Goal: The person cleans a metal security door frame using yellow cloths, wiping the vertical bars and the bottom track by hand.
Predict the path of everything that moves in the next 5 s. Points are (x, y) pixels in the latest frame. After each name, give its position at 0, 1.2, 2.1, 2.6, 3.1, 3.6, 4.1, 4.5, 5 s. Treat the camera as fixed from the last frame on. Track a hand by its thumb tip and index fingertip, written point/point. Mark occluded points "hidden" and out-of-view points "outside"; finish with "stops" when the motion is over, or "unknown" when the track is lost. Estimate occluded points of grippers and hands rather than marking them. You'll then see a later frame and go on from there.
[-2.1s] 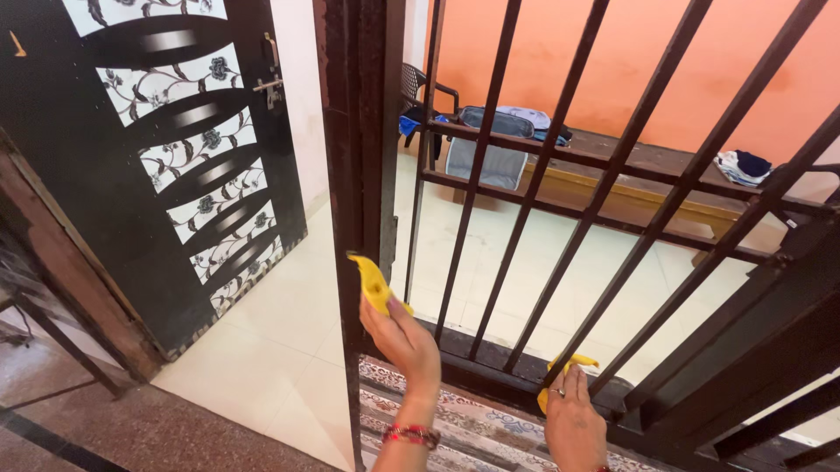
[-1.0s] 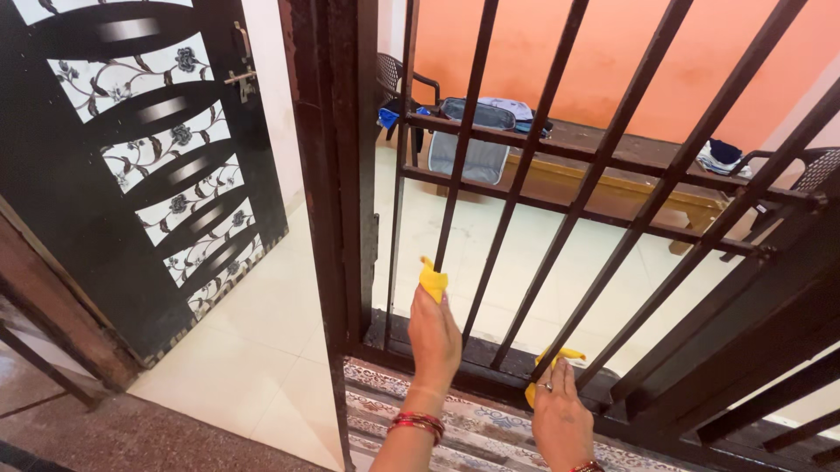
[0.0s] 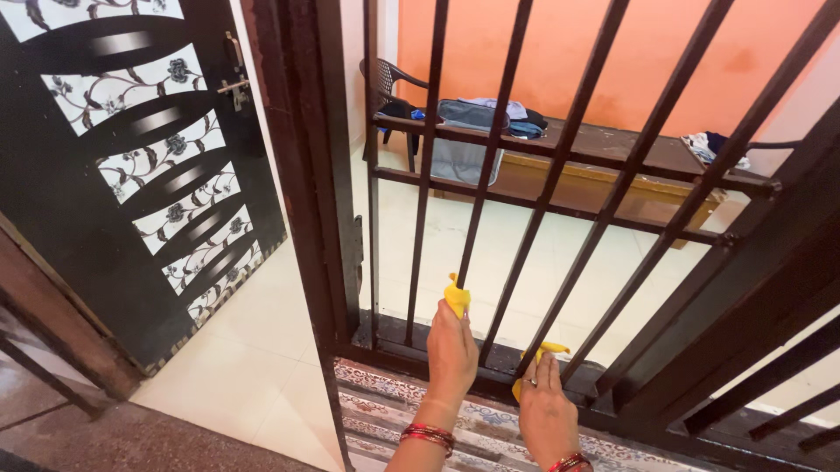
yellow cloth: (457, 298) (491, 355) (489, 362) (507, 370) (534, 344) (547, 364) (530, 363) (534, 361) (518, 365)
yellow cloth: (537, 361) (542, 361) (542, 377) (585, 377) (647, 377) (579, 394) (579, 418) (577, 410) (762, 401)
left hand: (465, 316)/(460, 306) (483, 370)/(494, 364) (493, 391)/(502, 371) (514, 395)/(517, 367) (540, 359)/(536, 340) (541, 387)/(545, 372) (530, 392)/(525, 372) (530, 395)/(532, 367) (519, 387)/(516, 373)
right hand: (532, 391)/(535, 360) (539, 397)/(540, 362) (542, 385)/(552, 361) (592, 401)/(581, 367) (637, 403)/(651, 380) (593, 435)/(577, 387) (582, 445)/(586, 405) (591, 453)/(587, 418) (740, 420)/(770, 397)

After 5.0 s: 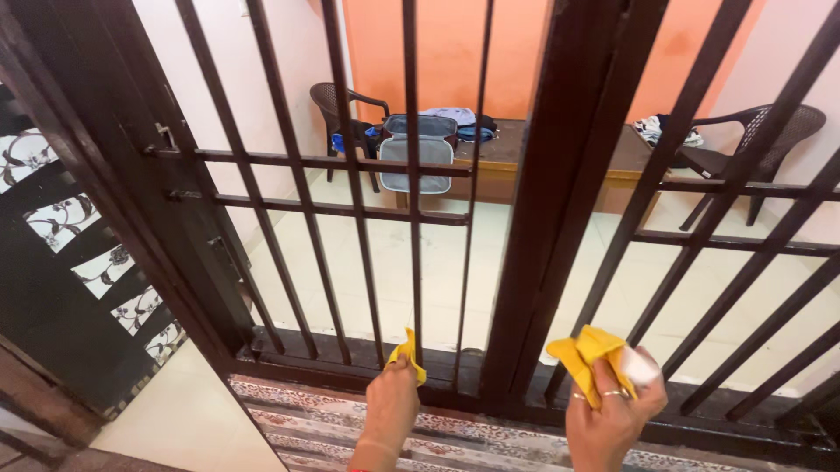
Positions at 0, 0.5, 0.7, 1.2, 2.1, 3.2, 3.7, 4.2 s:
yellow cloth: (407, 354) (414, 362) (410, 362) (402, 355) (475, 389) (582, 374) stops
yellow cloth: (593, 361) (583, 374) (571, 394) (627, 357) (706, 410) (772, 397) (705, 434) (711, 408)
left hand: (407, 375)/(406, 362) (420, 386)/(416, 363) (418, 376)/(412, 363) (401, 373)/(400, 359) (485, 389)/(485, 368) (592, 408)/(578, 385) (603, 420)/(591, 409) (597, 415)/(582, 407)
right hand: (579, 380)/(597, 356) (565, 394)/(579, 368) (563, 424)/(571, 384) (621, 376)/(650, 346) (693, 423)/(716, 393) (754, 395)/(770, 376) (728, 445)/(726, 426) (713, 456)/(711, 403)

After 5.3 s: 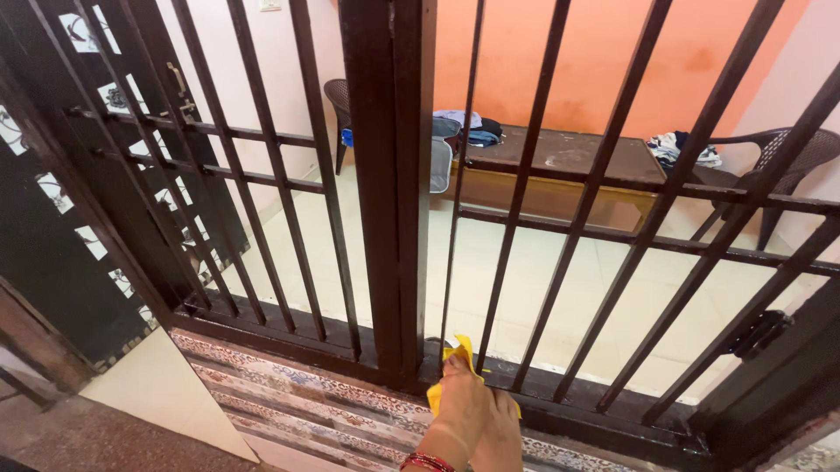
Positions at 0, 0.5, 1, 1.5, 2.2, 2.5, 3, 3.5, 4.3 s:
yellow cloth: (438, 399) (487, 423) (498, 379) (490, 390) (515, 374) (520, 385) (569, 410) (553, 389) (608, 419)
right hand: (457, 419)/(463, 390) (499, 439)/(496, 403) (504, 436)/(491, 385) (502, 432)/(495, 386) (528, 419)/(525, 379) (535, 429)/(531, 377) (574, 454)/(574, 396) (566, 438)/(569, 388) (603, 452)/(617, 404)

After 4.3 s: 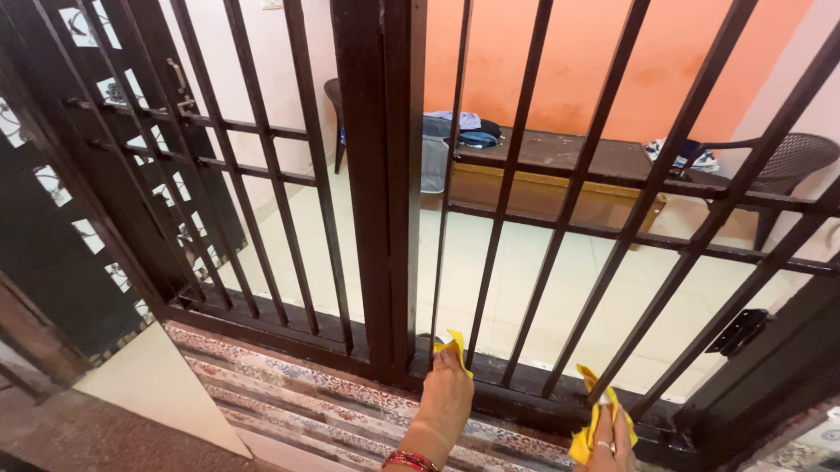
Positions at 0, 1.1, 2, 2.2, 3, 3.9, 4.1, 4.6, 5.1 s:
yellow cloth: (597, 416) (647, 426) (568, 412) (507, 381) (503, 389) (660, 468) (742, 439) (672, 389) (695, 430)
right hand: (591, 449)/(606, 401) (628, 450)/(647, 417) (545, 442)/(568, 396) (495, 406)/(508, 379) (460, 400)/(470, 369) outside/(700, 453) (768, 468)/(781, 446) (678, 399)/(696, 396) (682, 441)/(698, 431)

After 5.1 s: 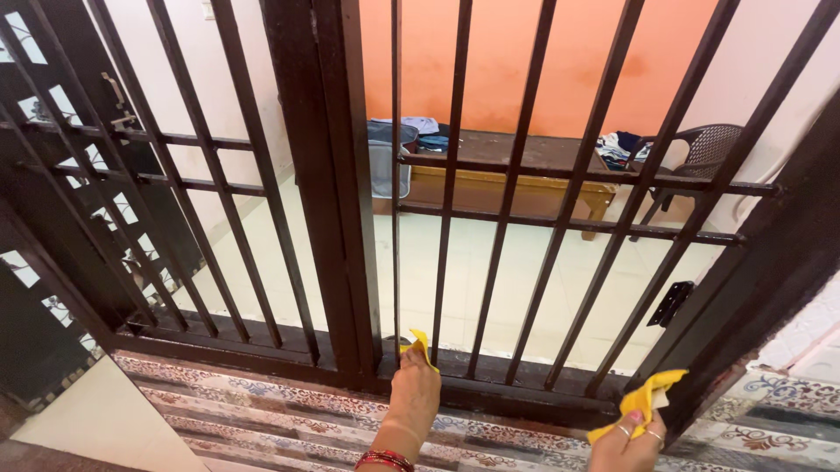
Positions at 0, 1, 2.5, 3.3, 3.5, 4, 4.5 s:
yellow cloth: (417, 345) (420, 347) (418, 346) (439, 337) (445, 275) (451, 327) (384, 322)
yellow cloth: (643, 400) (593, 369) (540, 363) stops
left hand: (424, 378)/(415, 353) (426, 379)/(417, 352) (425, 382)/(418, 353) (438, 333)/(439, 335) (453, 286)/(444, 270) (445, 317)/(443, 321) (363, 328)/(361, 314)
right hand: (632, 411)/(646, 401) (591, 385)/(606, 371) (546, 372)/(555, 360) (538, 378)/(549, 377) (538, 383)/(553, 380) stops

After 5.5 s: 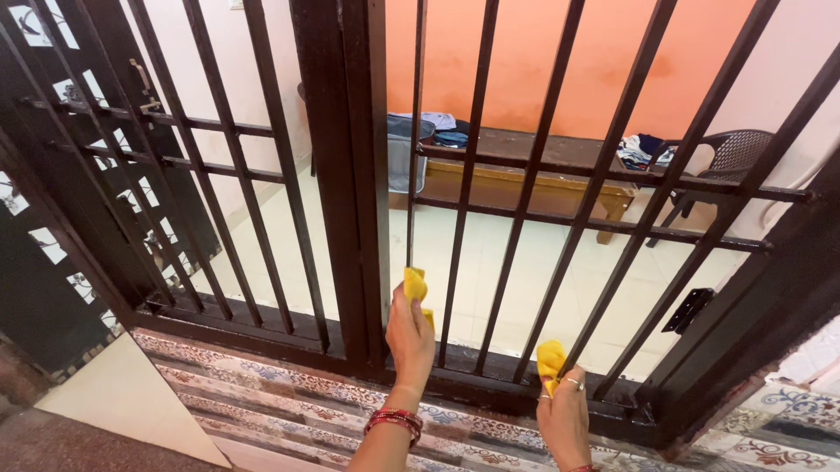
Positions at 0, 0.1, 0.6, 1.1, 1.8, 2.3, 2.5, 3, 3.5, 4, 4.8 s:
yellow cloth: (416, 288) (413, 299) (412, 357) (454, 312) (453, 327) (444, 352) (483, 301) (501, 286) (497, 286) (497, 289) (485, 292)
yellow cloth: (550, 362) (549, 361) (549, 363) (549, 362) (549, 362) (547, 361) (547, 360) (553, 367) (540, 349) (521, 332) (516, 371)
left hand: (415, 298)/(409, 281) (414, 310)/(408, 294) (406, 357)/(392, 330) (465, 321)/(458, 305) (453, 327)/(447, 323) (457, 362)/(450, 349) (495, 316)/(494, 308) (508, 291)/(511, 295) (503, 289)/(506, 290) (502, 288)/(502, 290) (492, 293)/(495, 295)
right hand: (547, 382)/(563, 377) (545, 383)/(562, 376) (544, 382)/(562, 377) (547, 383)/(562, 378) (545, 384)/(559, 380) (544, 384)/(560, 374) (546, 384)/(558, 371) (556, 388)/(566, 360) (541, 357)/(546, 335) (521, 337)/(514, 336) (520, 375)/(530, 359)

